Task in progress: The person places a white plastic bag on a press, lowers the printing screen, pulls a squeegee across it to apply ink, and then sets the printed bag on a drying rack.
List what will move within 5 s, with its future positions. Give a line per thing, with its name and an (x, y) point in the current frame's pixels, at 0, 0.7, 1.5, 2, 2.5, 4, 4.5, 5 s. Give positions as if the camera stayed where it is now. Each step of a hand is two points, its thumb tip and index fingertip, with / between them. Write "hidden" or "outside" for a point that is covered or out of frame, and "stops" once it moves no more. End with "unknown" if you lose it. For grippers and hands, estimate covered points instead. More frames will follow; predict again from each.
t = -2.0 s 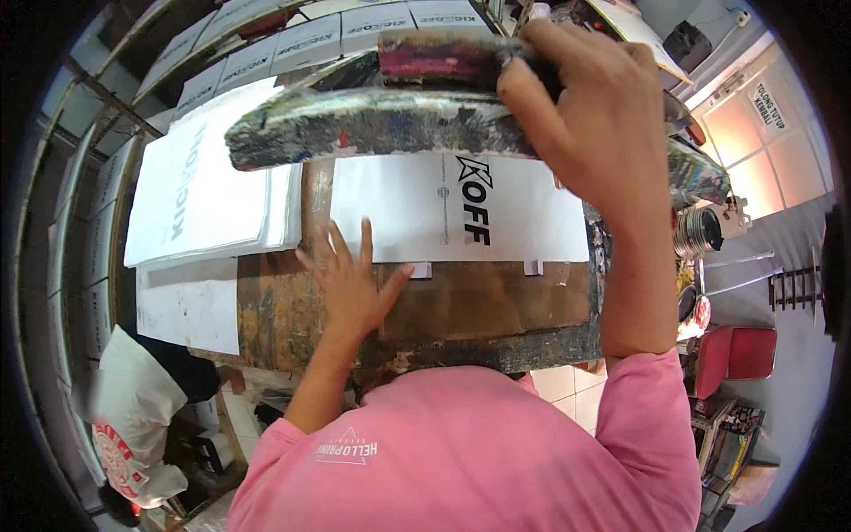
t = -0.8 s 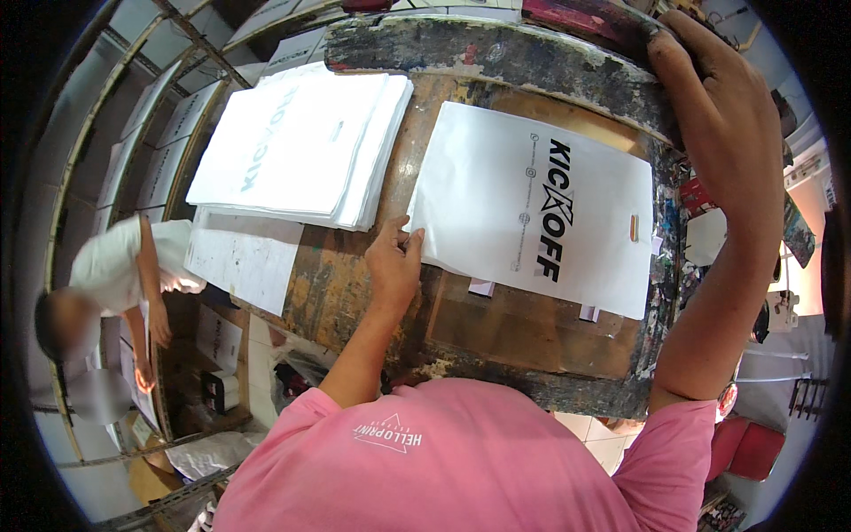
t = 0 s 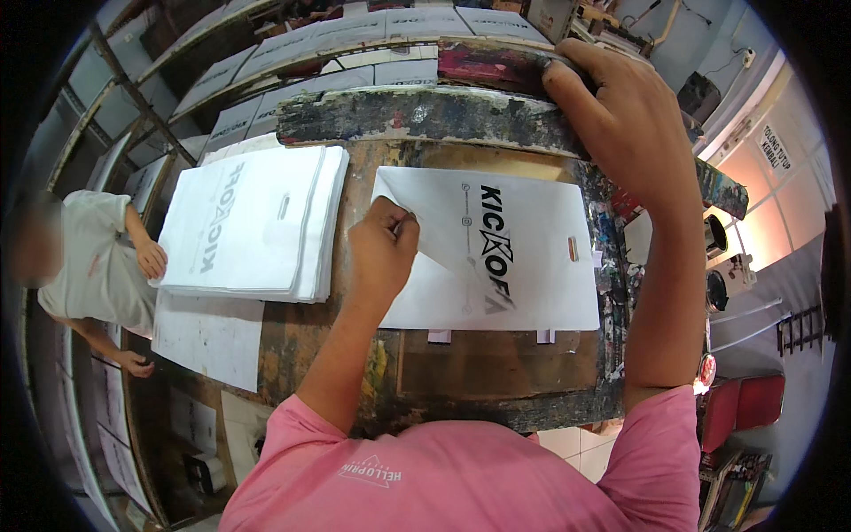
screen printing frame: (492, 117) (493, 145) (527, 151) (532, 162) (518, 171) (481, 257) (501, 254) (503, 211)
wooden squeegee: (525, 69) (520, 92) hidden hidden hidden (489, 158) (509, 331) (515, 151)
white plastic bag: (489, 249) (298, 245) (320, 287) (320, 287) (320, 287) hidden hidden hidden
white plastic bag: hidden (504, 251) (497, 262) (502, 258) (472, 262) hidden hidden (493, 283)
left hand: (412, 219)/(404, 223) (174, 265)/(174, 269) (522, 375)/(516, 308) (535, 363)/(527, 302) (539, 370)/(533, 307) (318, 385)/(375, 373) (317, 373)/(377, 366) (433, 342)/(390, 296)
right hand: (553, 81)/(572, 75) (557, 96)/(573, 88) (562, 88)/(590, 139) (546, 79)/(604, 136) (537, 94)/(547, 88) (467, 160)/(477, 153) (491, 341)/(512, 321) (538, 161)/(565, 140)

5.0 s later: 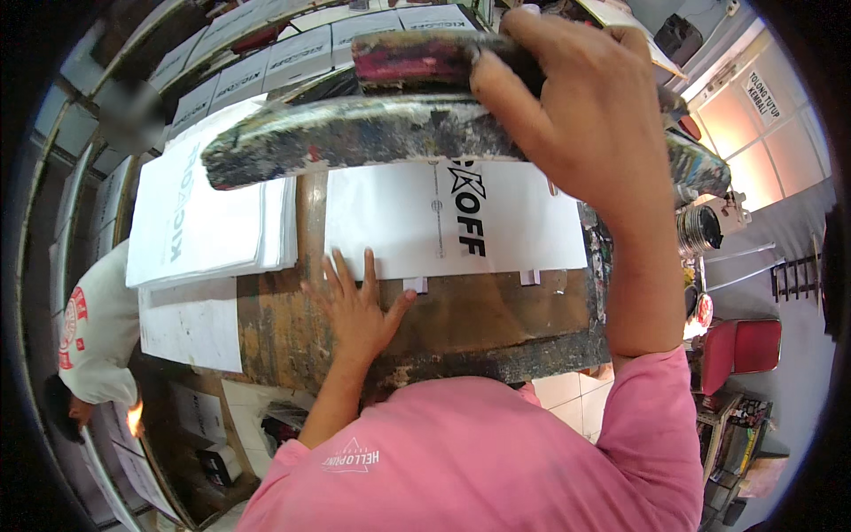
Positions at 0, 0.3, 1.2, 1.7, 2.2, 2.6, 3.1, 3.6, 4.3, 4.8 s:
screen printing frame: (459, 130) (427, 31) (425, 95) (458, 189) (454, 190) (458, 192) (467, 186) (434, 81) (405, 51) (432, 72)
wooden squeegee: (465, 60) (473, 54) (491, 39) (472, 294) (460, 103) (465, 140) (494, 250) (480, 24) outside (492, 6)
white plastic bag: (455, 215) (455, 162) (198, 231) (155, 247) (155, 247) (155, 247) (155, 247) hidden hidden hidden
white plastic bag: hidden hidden (419, 207) hidden hidden hidden hidden (457, 201) (349, 209) (230, 226)
left hand: (412, 292)/(361, 248) (407, 259)/(373, 223) (226, 263)/(197, 213) (322, 326)/(376, 316) (327, 349)/(371, 326) (308, 354)/(366, 329) (258, 352)/(334, 305) (415, 293)/(358, 253) (201, 242)/(192, 233) (149, 209)/(137, 209)
right hand: (493, 65)/(527, 47) outside (525, 47)/outside (462, 318)/(458, 284) (439, 107)/(446, 96) (445, 148)/(454, 135) (484, 263)/(507, 242) (512, 4)/(546, 30) outside (520, 6)/outside

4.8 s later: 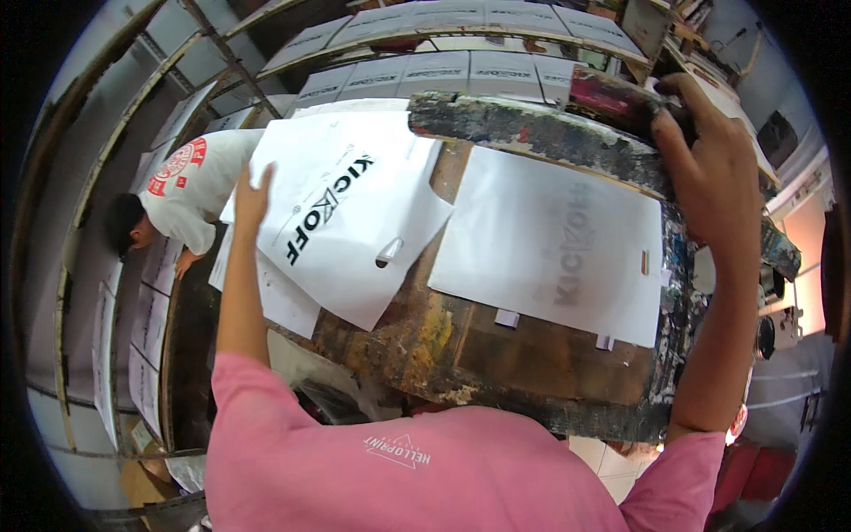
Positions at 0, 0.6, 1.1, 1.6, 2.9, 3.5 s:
screen printing frame: (585, 144) (558, 244) (557, 247) (566, 244) (570, 114) (591, 146)
wooden squeegee: (638, 104) (554, 329) (574, 161) (574, 266) hidden (639, 100)
white plastic bag: (552, 246) hidden hidden hidden (527, 229) (341, 206)
left hand: (269, 169)/(254, 164) (398, 325)/(439, 335) (378, 342)/(437, 341) (378, 337)/(436, 341) (396, 230)/(379, 209) (280, 175)/(257, 160)
right hand: (660, 113)/(672, 87) (535, 348)/(540, 319) (555, 161)/(563, 154) (554, 270)/(569, 258) (662, 74)/(671, 81) (668, 104)/(684, 62)

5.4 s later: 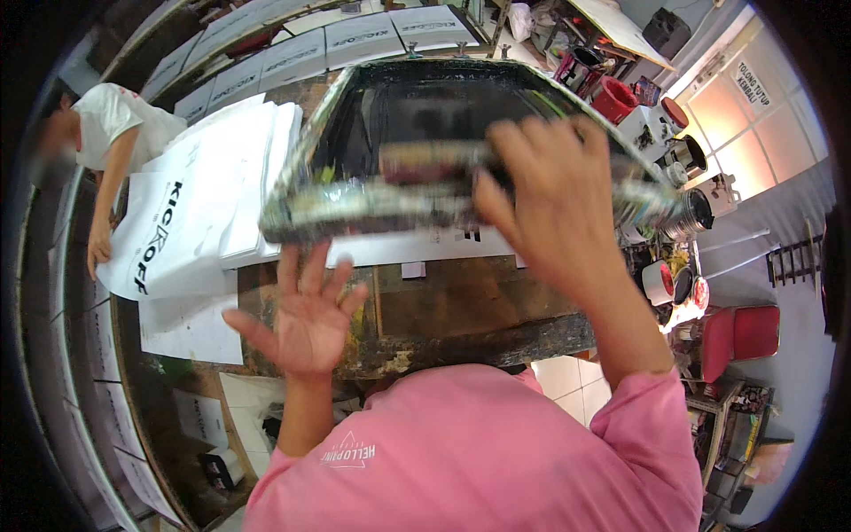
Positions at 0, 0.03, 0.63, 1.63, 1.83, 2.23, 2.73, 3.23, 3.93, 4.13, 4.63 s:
screen printing frame: (459, 146) (460, 139) (396, 26) (442, 56) (436, 133) (448, 177) (447, 178) (449, 175) (452, 109) (429, 68) hidden
wooden squeegee: (485, 160) (487, 133) hidden (485, 13) (485, 189) (471, 277) (447, 94) (462, 181) (463, 57) (452, 9) hidden
white plastic bag: (432, 246) (432, 246) (444, 178) (242, 202) (231, 217) stops
white plastic bag: hidden hidden hidden (438, 182) (438, 182) (438, 182) (438, 182) (438, 182) (438, 182) (442, 172) (419, 128)
left hand: (238, 312)/(304, 245) (242, 303)/(308, 227) (399, 251)/(361, 214) (186, 218)/(177, 203) (274, 320)/(321, 252) (327, 323)/(364, 313) (319, 336)/(364, 316) (316, 333)/(360, 314) (395, 273)/(349, 231) (405, 286)/(356, 247) (385, 215)/(359, 197)
right hand: (478, 184)/(506, 160) (479, 157)/(510, 137) outside (491, 17)/outside (476, 212)/(487, 141) (459, 297)/(455, 266) (427, 103)/(434, 93) (441, 193)/(455, 175) (473, 63)/(507, 56) (477, 4)/(513, 15) unknown

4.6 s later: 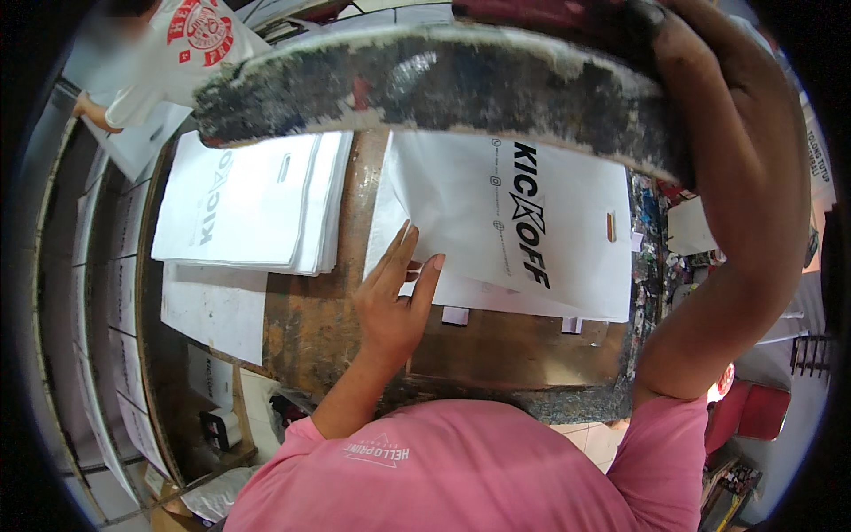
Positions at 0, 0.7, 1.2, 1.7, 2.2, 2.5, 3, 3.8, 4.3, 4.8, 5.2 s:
screen printing frame: hidden hidden hidden (517, 93) (517, 111) (514, 219) (514, 216) (516, 220) (560, 235) (577, 176) (556, 103)
wooden squeegee: hidden hidden hidden (594, 22) (599, 47) (541, 310) (515, 264) (519, 192) (562, 263) (593, 77) (577, 20)
white plastic bag: (508, 219) (508, 235) (514, 221) (354, 232) (265, 218) (257, 210) (257, 210) (257, 210) (257, 210) hidden hidden
white plastic bag: hidden hidden (460, 280) (460, 280) (460, 280) (460, 280) (460, 280) (460, 280) (460, 280) (517, 248) (487, 223)
left hand: (439, 262)/(412, 233) (383, 258)/(371, 252) (388, 199)/(394, 199) (201, 204)/(208, 200) (238, 188)/(235, 178) (279, 354)/(362, 317) (333, 349)/(381, 341) (317, 357)/(377, 348) (245, 363)/(335, 288) (448, 312)/(406, 263) (318, 255)/(299, 232)

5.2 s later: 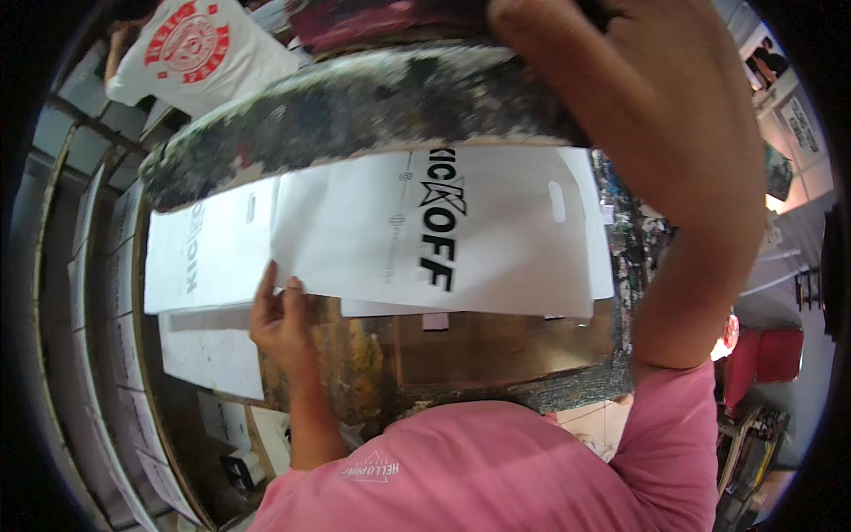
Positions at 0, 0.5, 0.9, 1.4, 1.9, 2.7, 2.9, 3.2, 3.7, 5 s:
screen printing frame: (425, 104) (445, 140) (469, 117) (490, 122) (504, 210) (471, 221) (473, 220) (470, 223) (484, 227) hidden
wooden squeegee: (425, 16) (445, 42) (462, 72) (479, 105) (491, 132) (471, 195) (466, 131) (465, 108) (503, 321) hidden
white plastic bag: (436, 229) (264, 246) (236, 279) (236, 279) (236, 279) (236, 279) (236, 279) (236, 279) hidden hidden
white plastic bag: (598, 233) (598, 233) (598, 233) (488, 239) (493, 307) hidden hidden hidden hidden (474, 220)
left hand: (290, 288)/(270, 269) (165, 278)/(162, 276) (351, 265)/(325, 220) (528, 333)/(514, 271) (308, 409)/(328, 256) (329, 387)/(372, 365) (324, 390)/(371, 365) (309, 396)/(362, 379) (308, 385)/(364, 361) (413, 268)/(382, 236)
right hand: outside/(557, 37) (500, 17)/(567, 62) outside/(576, 53) outside/(590, 79) (492, 147)/(541, 93) (460, 212)/(461, 189) (448, 143)/(457, 128) (443, 116)/(453, 104) (484, 335)/(502, 307) unknown

